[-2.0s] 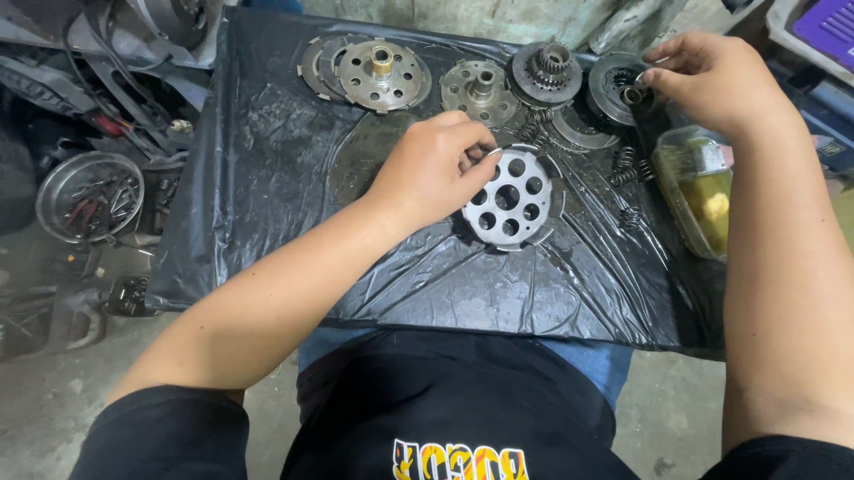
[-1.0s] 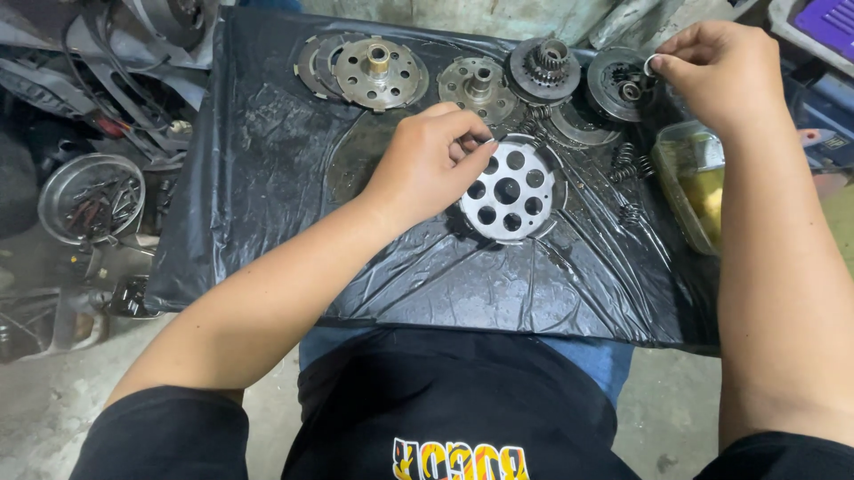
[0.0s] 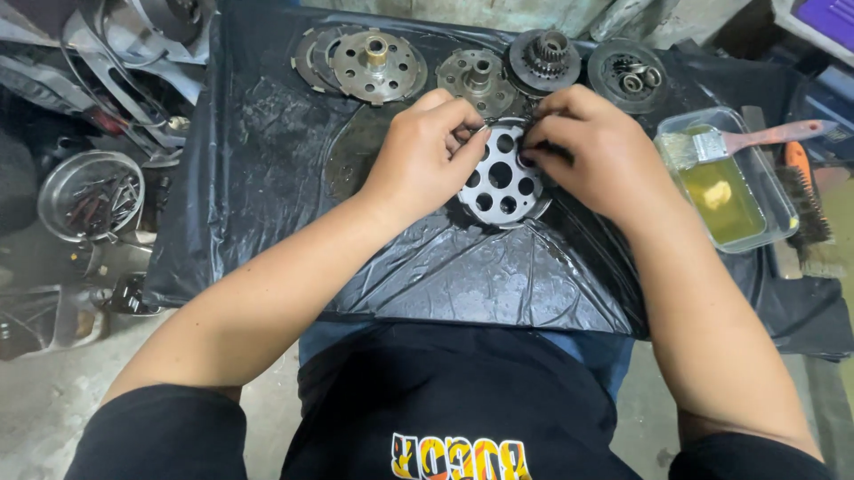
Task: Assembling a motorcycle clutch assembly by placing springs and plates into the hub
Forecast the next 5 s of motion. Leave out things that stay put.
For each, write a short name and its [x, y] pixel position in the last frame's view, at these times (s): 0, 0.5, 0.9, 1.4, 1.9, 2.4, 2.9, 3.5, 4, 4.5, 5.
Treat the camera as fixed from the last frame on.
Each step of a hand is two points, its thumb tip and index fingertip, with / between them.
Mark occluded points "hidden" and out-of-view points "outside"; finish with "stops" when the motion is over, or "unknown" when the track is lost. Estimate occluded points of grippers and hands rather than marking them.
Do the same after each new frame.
silver clutch basket with holes: [500, 175] [509, 168] [516, 169] [516, 174] [514, 169] [498, 165] [489, 157] [496, 159] [496, 167] [493, 167] [494, 179]
small metal spring cup: [528, 155] [535, 151] [540, 147] [536, 150] [533, 145] hidden hidden [513, 135] [514, 145] hidden hidden
small metal spring cup: [631, 83] [631, 83] [631, 83] [631, 83] [634, 81] [513, 167] [507, 187] [510, 188] [507, 196] [507, 195] [510, 205]
small metal spring cup: hidden hidden hidden hidden hidden hidden hidden hidden [648, 85] [507, 146] [493, 148]
left hand: [485, 135]/[478, 138] [486, 128]/[484, 130] [496, 135]/[487, 119] [489, 129]/[462, 162] [488, 123]/[460, 162] [470, 123]/[456, 151] [470, 109]/[446, 150] [472, 112]/[453, 149] [478, 120]/[457, 155] [469, 118]/[458, 146] [485, 128]/[456, 167]
right hand: [531, 156]/[533, 143] [540, 145]/[535, 146] [534, 154]/[530, 140] [589, 99]/[568, 100] [635, 95]/[636, 83] [524, 173]/[526, 167] [520, 195]/[521, 189] [657, 86]/[680, 47] [647, 92]/[651, 72] [513, 156]/[526, 148] [496, 161]/[504, 155]

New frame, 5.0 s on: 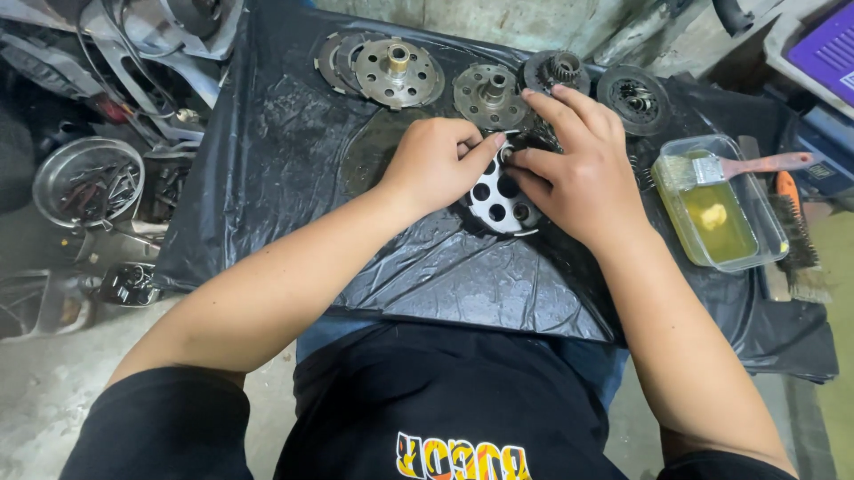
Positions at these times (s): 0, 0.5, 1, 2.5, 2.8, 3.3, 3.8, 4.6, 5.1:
silver clutch basket with holes: [507, 185] [508, 185] [506, 186] [507, 187] [502, 176] [501, 174] [508, 173] [512, 154] [513, 154]
small metal spring cup: hidden hidden hidden hidden hidden hidden [529, 153] [525, 128] [527, 127]
small metal spring cup: [508, 156] [508, 157] [514, 158] [513, 161] [493, 201] [494, 205] [496, 201] [502, 186] [503, 186]
left hand: [502, 136]/[471, 171] [504, 137]/[473, 171] [496, 141]/[482, 164] [498, 143]/[484, 164] [488, 133]/[475, 156] [484, 133]/[472, 164] [498, 124]/[474, 161] [489, 111]/[460, 147] [489, 110]/[462, 148]
right hand: [510, 169]/[518, 164] [515, 167]/[517, 164] [520, 170]/[521, 152] [519, 171]/[522, 165] [498, 207]/[501, 199] [500, 222]/[496, 210] [552, 148]/[565, 111] [510, 179]/[527, 130] [518, 169]/[532, 127]

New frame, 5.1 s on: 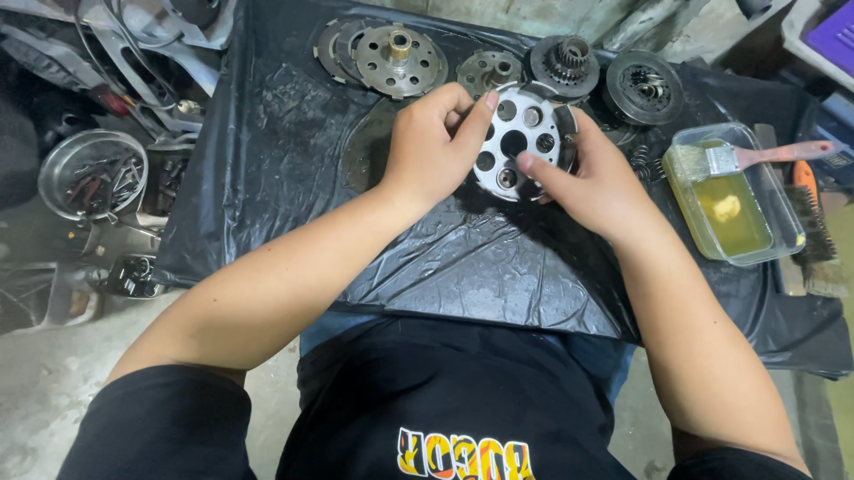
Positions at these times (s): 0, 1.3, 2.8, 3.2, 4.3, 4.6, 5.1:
silver clutch basket with holes: [518, 144] [519, 152] [510, 154] [512, 159] [509, 164] [509, 171] [505, 169]
small metal spring cup: [532, 116] [536, 129] [526, 132] [528, 138] [528, 144] hidden hidden
small metal spring cup: [507, 177] [507, 186] [499, 185] [499, 189] [500, 195] stops
small metal spring cup: hidden [659, 74] [537, 158] [538, 163] [536, 168] hidden hidden
small metal spring cup: hidden hidden hidden hidden [534, 119] [489, 152] [495, 148]
left hand: [492, 98]/[464, 138] [496, 105]/[462, 142] [490, 102]/[453, 142] [494, 108]/[459, 147] [494, 114]/[457, 151] [490, 115]/[475, 147] [486, 114]/[478, 144]
right hand: [523, 159]/[538, 116] [659, 78]/[673, 59] [630, 60]/[620, 44] [643, 91]/[638, 83] [553, 108]/[546, 105] [517, 130]/[510, 117] [516, 166]/[519, 152]

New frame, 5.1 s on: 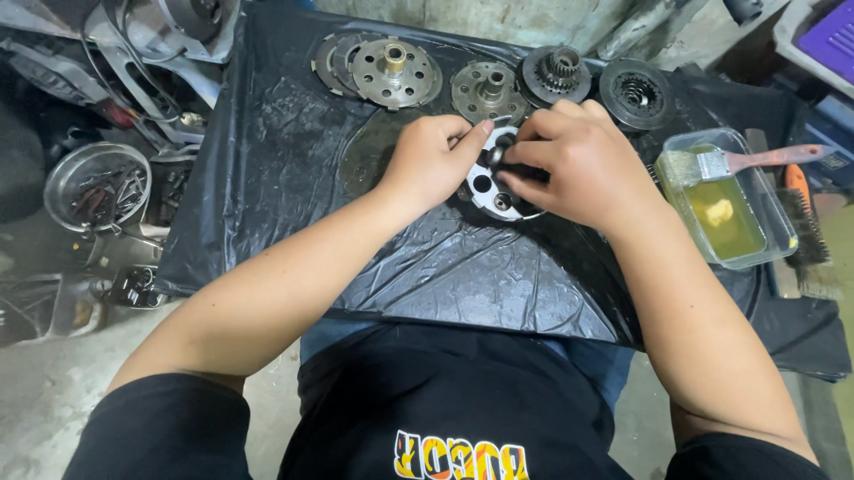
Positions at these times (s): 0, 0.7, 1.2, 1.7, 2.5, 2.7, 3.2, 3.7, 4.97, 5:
small metal spring cup: hidden hidden hidden hidden hidden hidden hidden [570, 121] [481, 189] [481, 189]
left hand: [482, 124]/[475, 153] [488, 128]/[481, 152] [492, 128]/[465, 166] [493, 131]/[466, 168] [496, 135]/[476, 167] [495, 136]/[477, 167] [497, 135]/[476, 170] [493, 131]/[463, 167] [496, 132]/[478, 168] [496, 132]/[478, 168]
right hand: [512, 174]/[515, 161] [493, 179]/[503, 171] [646, 93]/[659, 93] [642, 94]/[661, 99] [645, 95]/[640, 89] [643, 93]/[642, 88] [649, 85]/[653, 79] [580, 115]/[581, 114] [627, 88]/[628, 87] [643, 89]/[647, 90]

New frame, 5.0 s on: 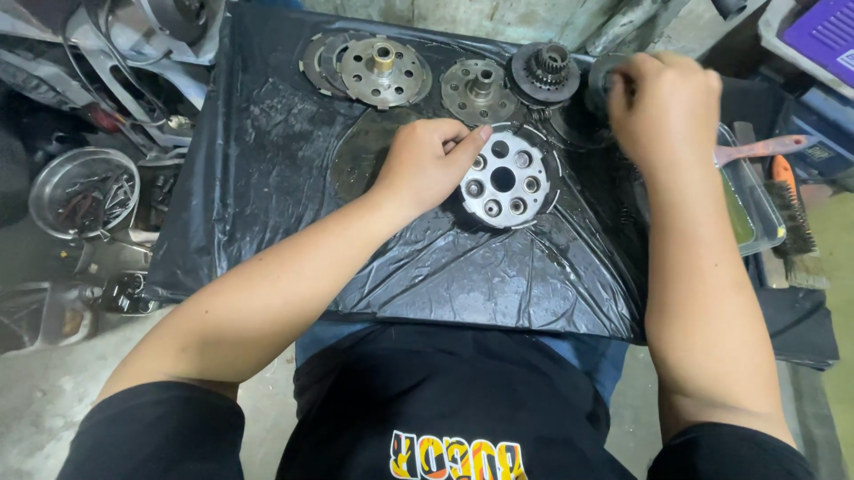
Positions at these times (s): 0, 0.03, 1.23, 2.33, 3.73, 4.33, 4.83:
right hand: [616, 84]/[617, 84] [632, 85]/[636, 86] [658, 101]/[639, 95] [634, 97]/[616, 88] [635, 95]/[622, 82] [623, 85]/[628, 94] [619, 87]/[628, 102]

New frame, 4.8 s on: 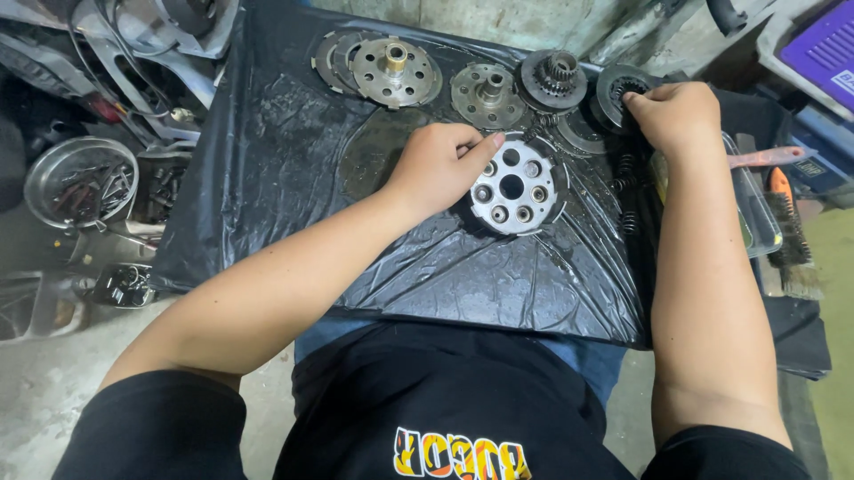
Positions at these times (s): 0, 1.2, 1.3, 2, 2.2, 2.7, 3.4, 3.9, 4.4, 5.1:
silver clutch basket with holes: [514, 185] [507, 180] [507, 176] [516, 155] [516, 151] [533, 153] [519, 163] [531, 157] [506, 150] [509, 158]
small metal spring cup: [532, 169] hidden hidden [533, 133] [531, 128] [542, 124] [522, 131] [528, 123] [505, 119] [509, 125]
small metal spring cup: [524, 213] [530, 203] [530, 200] [533, 183] [533, 179] [557, 172] [545, 181] [566, 172] [538, 166] [539, 174]
small metal spring cup: [499, 213] [503, 207] [503, 204] [506, 189] [507, 186] [535, 188] [526, 200] [544, 196] [517, 189] [519, 196]
small metal spring cup: [539, 193] hidden hidden [546, 157] [545, 153] [562, 144] [544, 151] [558, 139] [533, 134] [538, 143]
small metal spring cup: [488, 168] [486, 163] [486, 161] [484, 144] [483, 142] [498, 152] [484, 167] [489, 166] [466, 158] [469, 165]
small metal spring cup: [482, 193] [484, 188] [483, 186] [484, 172] [484, 169] [508, 178] [498, 196] [509, 194] [485, 185] [488, 192]
small metal spring cup: hidden [508, 150] [506, 147] [505, 128] [504, 124] [515, 129] [494, 137] [497, 134] [475, 129] [480, 135]
left hand: [499, 138]/[480, 173] [496, 129]/[464, 167] [493, 128]/[461, 167] [479, 108]/[479, 130] [481, 108]/[479, 128] [507, 124]/[504, 132] [474, 95]/[550, 113] [471, 91]/[570, 119] [450, 86]/[549, 119] [456, 94]/[547, 125]
right hand: [627, 95]/[635, 110] [510, 168]/[511, 158] [510, 179]/[510, 156] [563, 125]/[550, 140] [563, 126]/[555, 146] [573, 112]/[556, 128] [555, 109]/[560, 138] [635, 158]/[631, 142] [630, 189]/[612, 172] [628, 177]/[619, 142]

